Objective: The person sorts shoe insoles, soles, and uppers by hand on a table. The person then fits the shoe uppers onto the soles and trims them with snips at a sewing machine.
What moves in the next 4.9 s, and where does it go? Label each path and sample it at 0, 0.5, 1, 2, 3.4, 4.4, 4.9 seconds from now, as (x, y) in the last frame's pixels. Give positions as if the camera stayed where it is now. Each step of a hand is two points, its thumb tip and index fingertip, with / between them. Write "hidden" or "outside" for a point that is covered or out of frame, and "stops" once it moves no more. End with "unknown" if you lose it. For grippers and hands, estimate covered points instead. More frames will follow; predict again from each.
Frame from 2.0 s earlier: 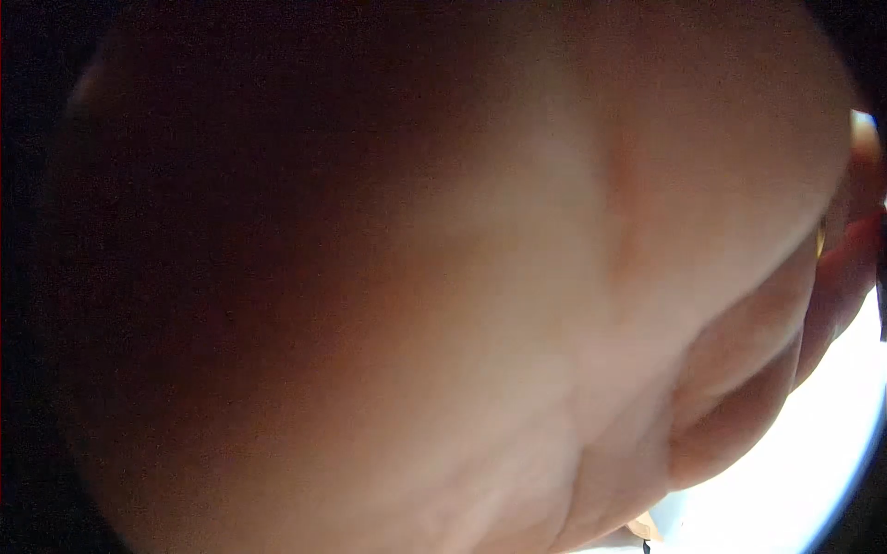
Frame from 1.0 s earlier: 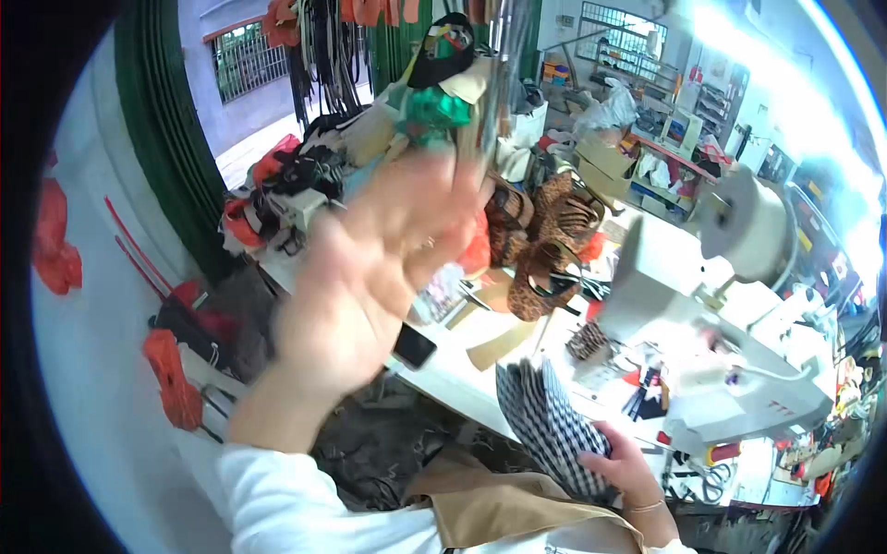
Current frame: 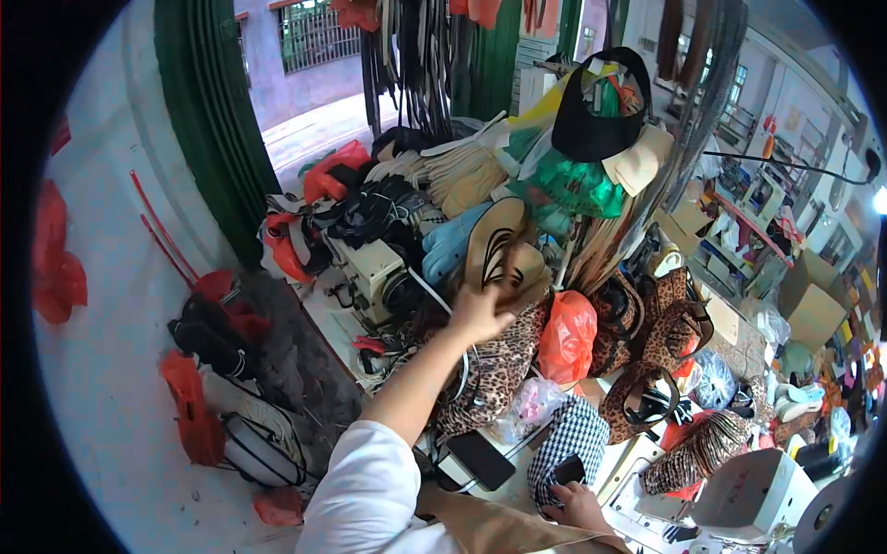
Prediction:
tied bundle of blue and beige insoles: (455, 238) (461, 209) (396, 307) outside hidden hidden hidden
left hand: (512, 319)/(495, 290) (470, 234)/(456, 210) (404, 300)/(402, 281) outside unknown
right hand: (545, 511)/(554, 492) (474, 334)/(480, 313) (331, 438)/(338, 414) outside unknown

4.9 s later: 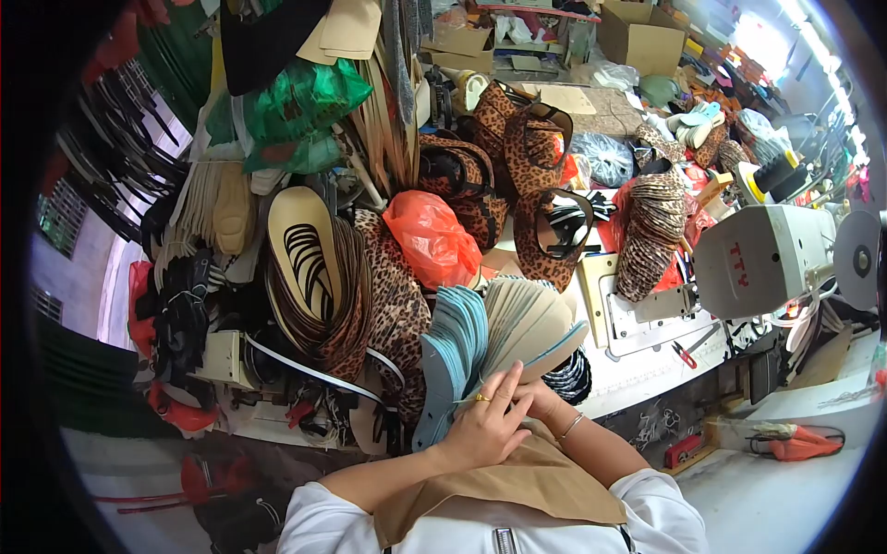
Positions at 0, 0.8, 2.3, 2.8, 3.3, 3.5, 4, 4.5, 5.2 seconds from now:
tied bundle of blue and beige insoles: (488, 346) (506, 382) (501, 387) (475, 396) (491, 403) (489, 419) (489, 409) (507, 424) (501, 426)
beige insole with blue underside: hidden hidden (559, 391) (506, 346) (485, 299) (484, 289) (619, 330) (610, 350) (610, 350)
left hand: (526, 432)/(529, 395) (538, 459)/(545, 425) (542, 442)/(539, 403) (499, 380)/(494, 365) (482, 333)/(483, 317) (483, 316)/(486, 296) (478, 432)/(451, 387) (492, 463)/(456, 433) (474, 464)/(471, 452)
right hand: (502, 395)/(491, 379) (514, 425)/(502, 401) (514, 431)/(503, 413) (496, 425)/(512, 370) (496, 447)/(497, 414) (526, 419)/(551, 381) (625, 353)/(644, 344) (512, 465)/(516, 433) (505, 462)/(494, 448)

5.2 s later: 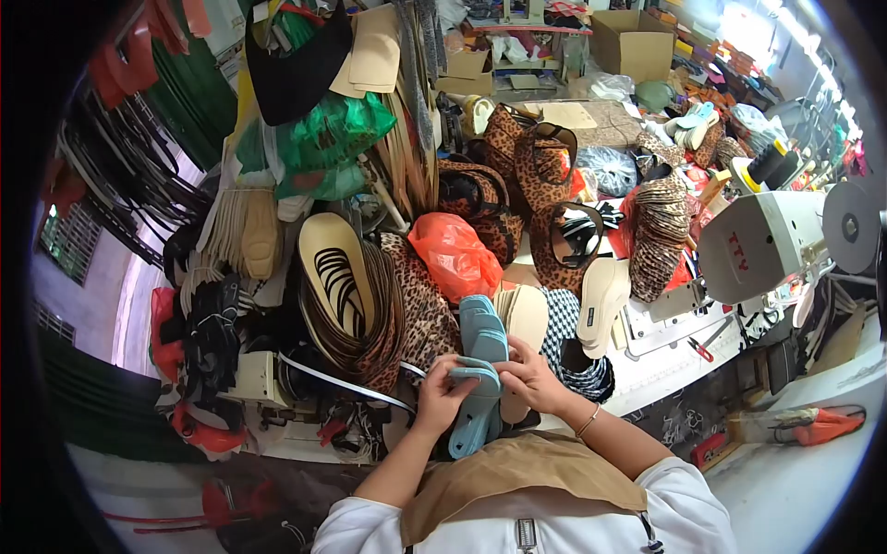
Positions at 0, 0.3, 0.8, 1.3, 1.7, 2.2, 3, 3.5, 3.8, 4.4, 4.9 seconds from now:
tied bundle of blue and beige insoles: (499, 357) (499, 355) (499, 358) (515, 393) stops
beige insole with blue underside: (475, 388) (469, 380) (427, 337) (439, 375) (486, 389) (572, 419) (613, 413) (632, 414) (633, 418) (672, 408) (672, 398)
left hand: (474, 383)/(470, 367) (457, 366)/(450, 349) (392, 313)/(388, 298) (397, 338)/(403, 319) (468, 351)/(478, 339) (585, 403)/(574, 344) (580, 376)/(611, 337) (629, 386)/(623, 358) (627, 390)/(629, 364) (647, 411)/(684, 393) (645, 404)/(684, 378)
right hand: (501, 379)/(490, 366) (500, 387)/(491, 375) (501, 397)/(488, 386) (499, 380)/(496, 369) (502, 375)/(499, 364) (585, 388)/(580, 385) (618, 432)/(602, 412) (632, 426)/(621, 411) (629, 429)/(619, 412) (688, 409)/(676, 412) (690, 397)/(679, 400)

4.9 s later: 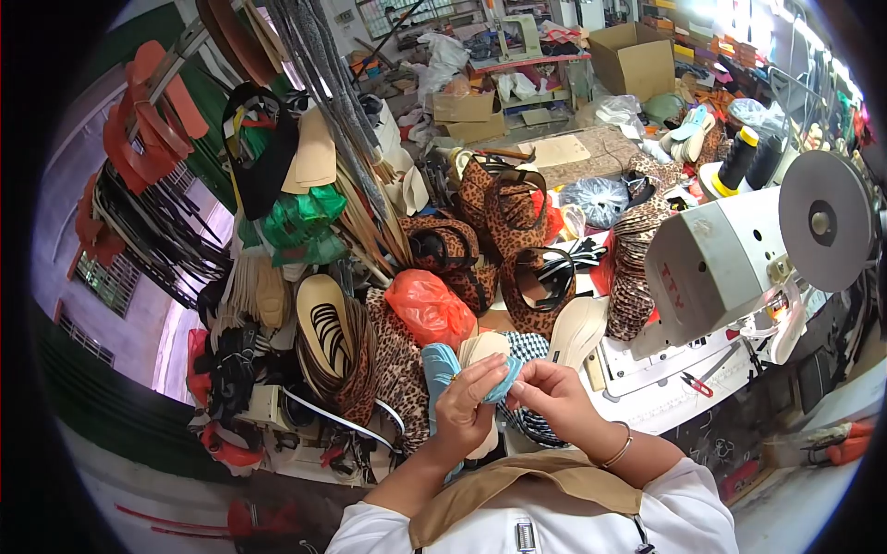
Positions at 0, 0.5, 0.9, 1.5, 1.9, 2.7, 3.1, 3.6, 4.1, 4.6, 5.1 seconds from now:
tied bundle of blue and beige insoles: (464, 388) (464, 388) (464, 388) (464, 388) (464, 388) (464, 388) (466, 412) (458, 412) (466, 415) (464, 425) (440, 438)
beige insole with blue underside: (502, 386) (503, 394) (453, 364) (475, 369) (484, 370) (595, 362) (599, 372) (600, 371) (606, 372) (605, 361) (599, 384)
left hand: (488, 392)/(506, 368) (490, 396)/(506, 372) (418, 338)/(408, 310) (472, 373)/(466, 347) (481, 374)/(476, 352) (444, 433)/(425, 411) (452, 434)/(428, 408) (440, 423)/(430, 403) (465, 436)/(436, 407) (470, 456)/(444, 417) (473, 463)/(456, 427)
right hand: (515, 387)/(510, 390) (519, 385)/(510, 394) (500, 391)/(504, 366) (513, 413)/(502, 385) (518, 417)/(508, 388) (603, 395)/(599, 381) (604, 403)/(602, 392) (597, 407)/(607, 397) (593, 420)/(619, 397) (591, 401)/(616, 378) (627, 397)/(630, 386)

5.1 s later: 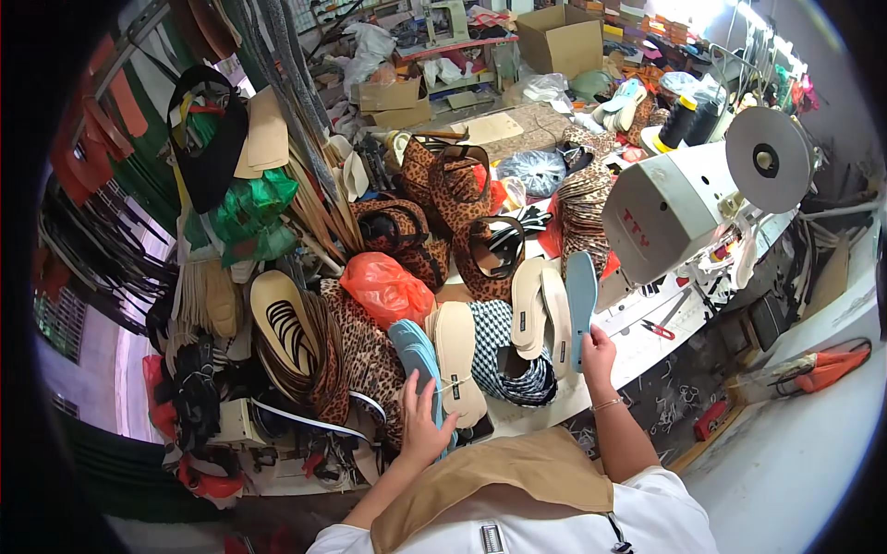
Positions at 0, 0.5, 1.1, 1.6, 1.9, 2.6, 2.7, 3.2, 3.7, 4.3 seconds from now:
beige insole with blue underside: (581, 305) (458, 371) (466, 370) (464, 378) (464, 381) (462, 388) (461, 388) (449, 368) (436, 397) (452, 414)
left hand: (455, 416)/(432, 381) (462, 377)/(459, 359) (460, 379)/(465, 360) (456, 386)/(473, 382) (457, 388)/(477, 386) (463, 396)/(460, 395) (464, 397)/(463, 397) (439, 384)/(447, 378) (408, 365)/(400, 353) (431, 379)/(426, 369)
right hand: (584, 335)/(585, 324) (478, 404)/(476, 389) (470, 390)/(470, 392) (469, 386)/(470, 390) (472, 389)/(473, 393) (473, 398)/(475, 401) (474, 398)/(476, 401) (472, 401)/(471, 396) (468, 421)/(469, 417) (464, 421)/(473, 422)

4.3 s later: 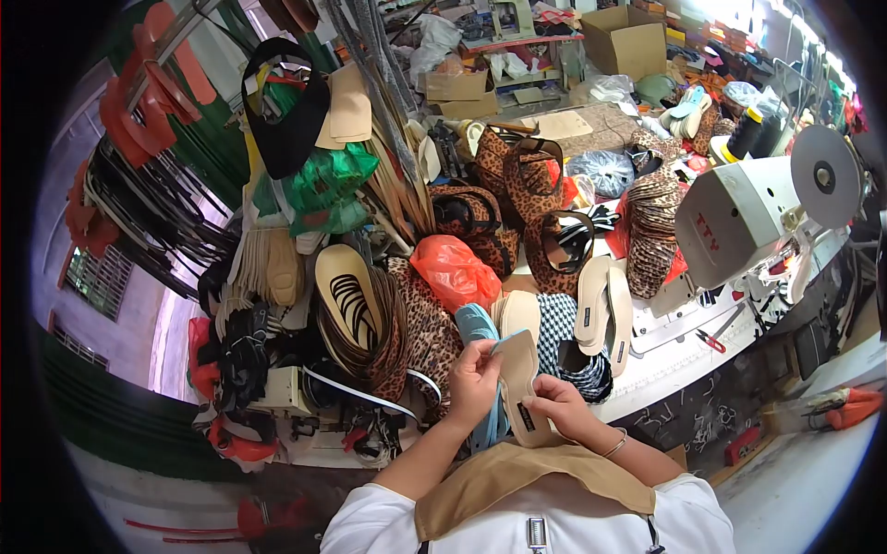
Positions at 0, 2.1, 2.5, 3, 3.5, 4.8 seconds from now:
beige insole with blue underside: (521, 386) (580, 328) (646, 339) stops
beige insole with blue underside: hidden hidden hidden (496, 371) (490, 378) (634, 302)
left hand: (499, 355)/(496, 345) outside (504, 397)/(472, 363) (512, 405)/(481, 367) (510, 396)/(458, 355) (519, 397)/(479, 359)
right hand: (525, 400)/(533, 402) (601, 348)/(591, 345) (643, 371)/(650, 365) (506, 377)/(506, 345) (503, 375)/(501, 366) (650, 364)/(668, 348)

